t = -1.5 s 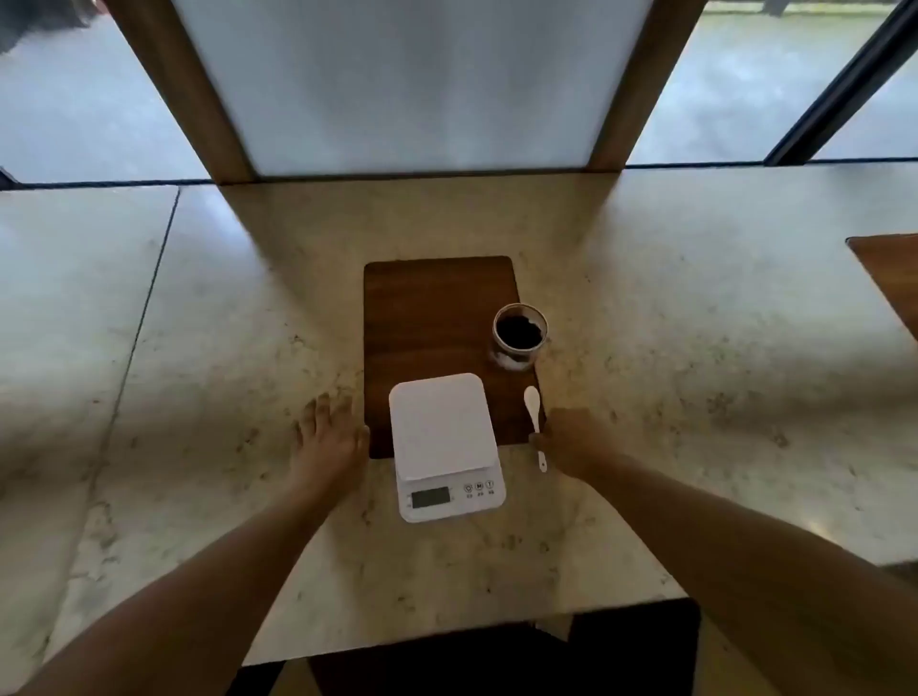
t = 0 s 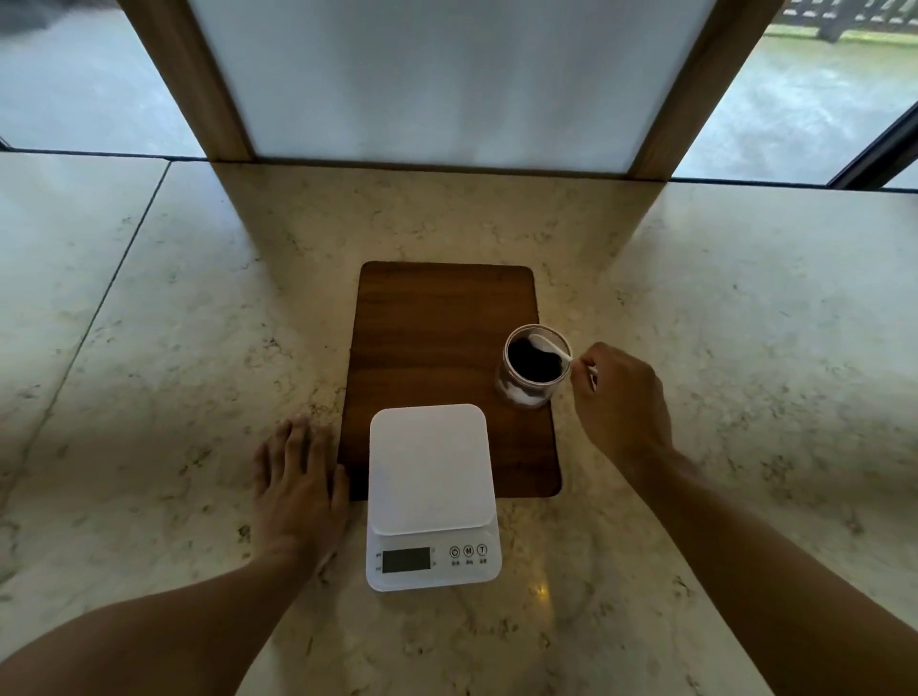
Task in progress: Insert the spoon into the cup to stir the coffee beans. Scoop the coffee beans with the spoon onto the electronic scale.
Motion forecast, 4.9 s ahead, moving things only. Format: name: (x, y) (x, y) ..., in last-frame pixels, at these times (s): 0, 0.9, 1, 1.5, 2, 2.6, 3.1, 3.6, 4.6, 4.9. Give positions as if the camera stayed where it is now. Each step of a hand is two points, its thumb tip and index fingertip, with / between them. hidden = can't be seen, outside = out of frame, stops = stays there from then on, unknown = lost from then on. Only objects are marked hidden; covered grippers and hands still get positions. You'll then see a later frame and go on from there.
white plastic spoon: (561, 353) (556, 370) (556, 372) (555, 368) (554, 366) (563, 366) (481, 451) (470, 460) (553, 348) (552, 359)
spoonful of coffee beans: hidden hidden hidden hidden (527, 354) (534, 350) (446, 439) (433, 459) (435, 466) (435, 466)
right hand: (577, 359)/(581, 369) (579, 362)/(573, 379) (580, 366)/(572, 383) (577, 370)/(570, 386) (575, 375)/(570, 383) (597, 373)/(581, 385) (511, 446)/(503, 469) (501, 468)/(490, 473) (579, 350)/(580, 352) (582, 360)/(580, 358)

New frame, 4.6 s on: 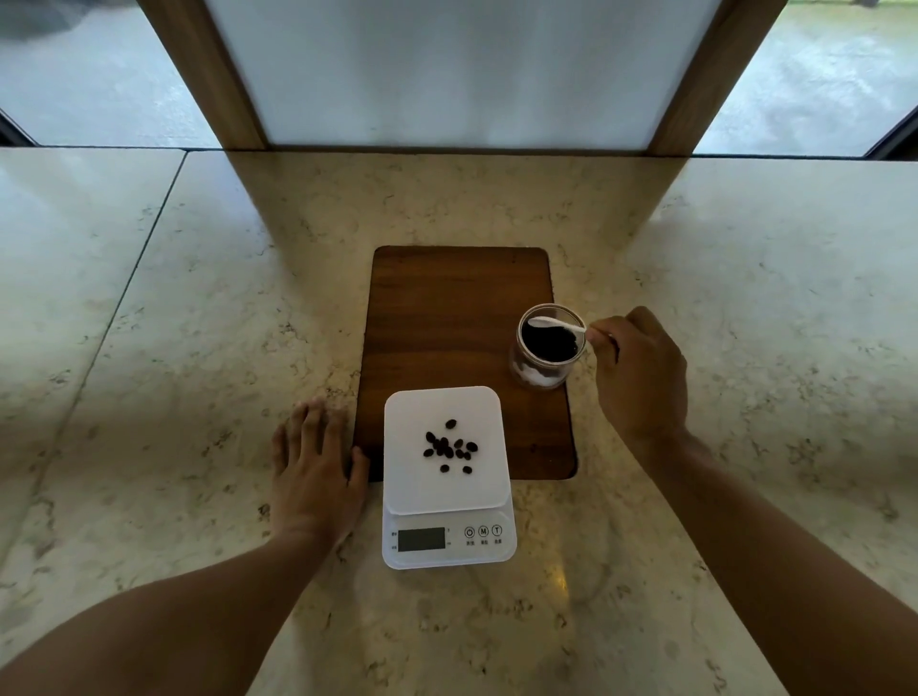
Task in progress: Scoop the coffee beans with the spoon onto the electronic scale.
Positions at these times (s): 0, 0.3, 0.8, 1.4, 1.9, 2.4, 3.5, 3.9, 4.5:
white plastic spoon: (568, 327) (566, 339) (572, 334) (573, 345) (573, 344) (564, 341) (568, 343) (575, 342) (523, 387)
spoonful of coffee beans: hidden hidden hidden hidden hidden hidden (538, 335) (541, 333) (487, 383)
right hand: (594, 329)/(595, 331) (598, 338)/(595, 337) (607, 324)/(601, 328) (605, 337)/(600, 352) (606, 336)/(600, 351) (592, 333)/(589, 353) (597, 346)/(589, 352) (606, 348)/(599, 350) (559, 387)/(551, 393)

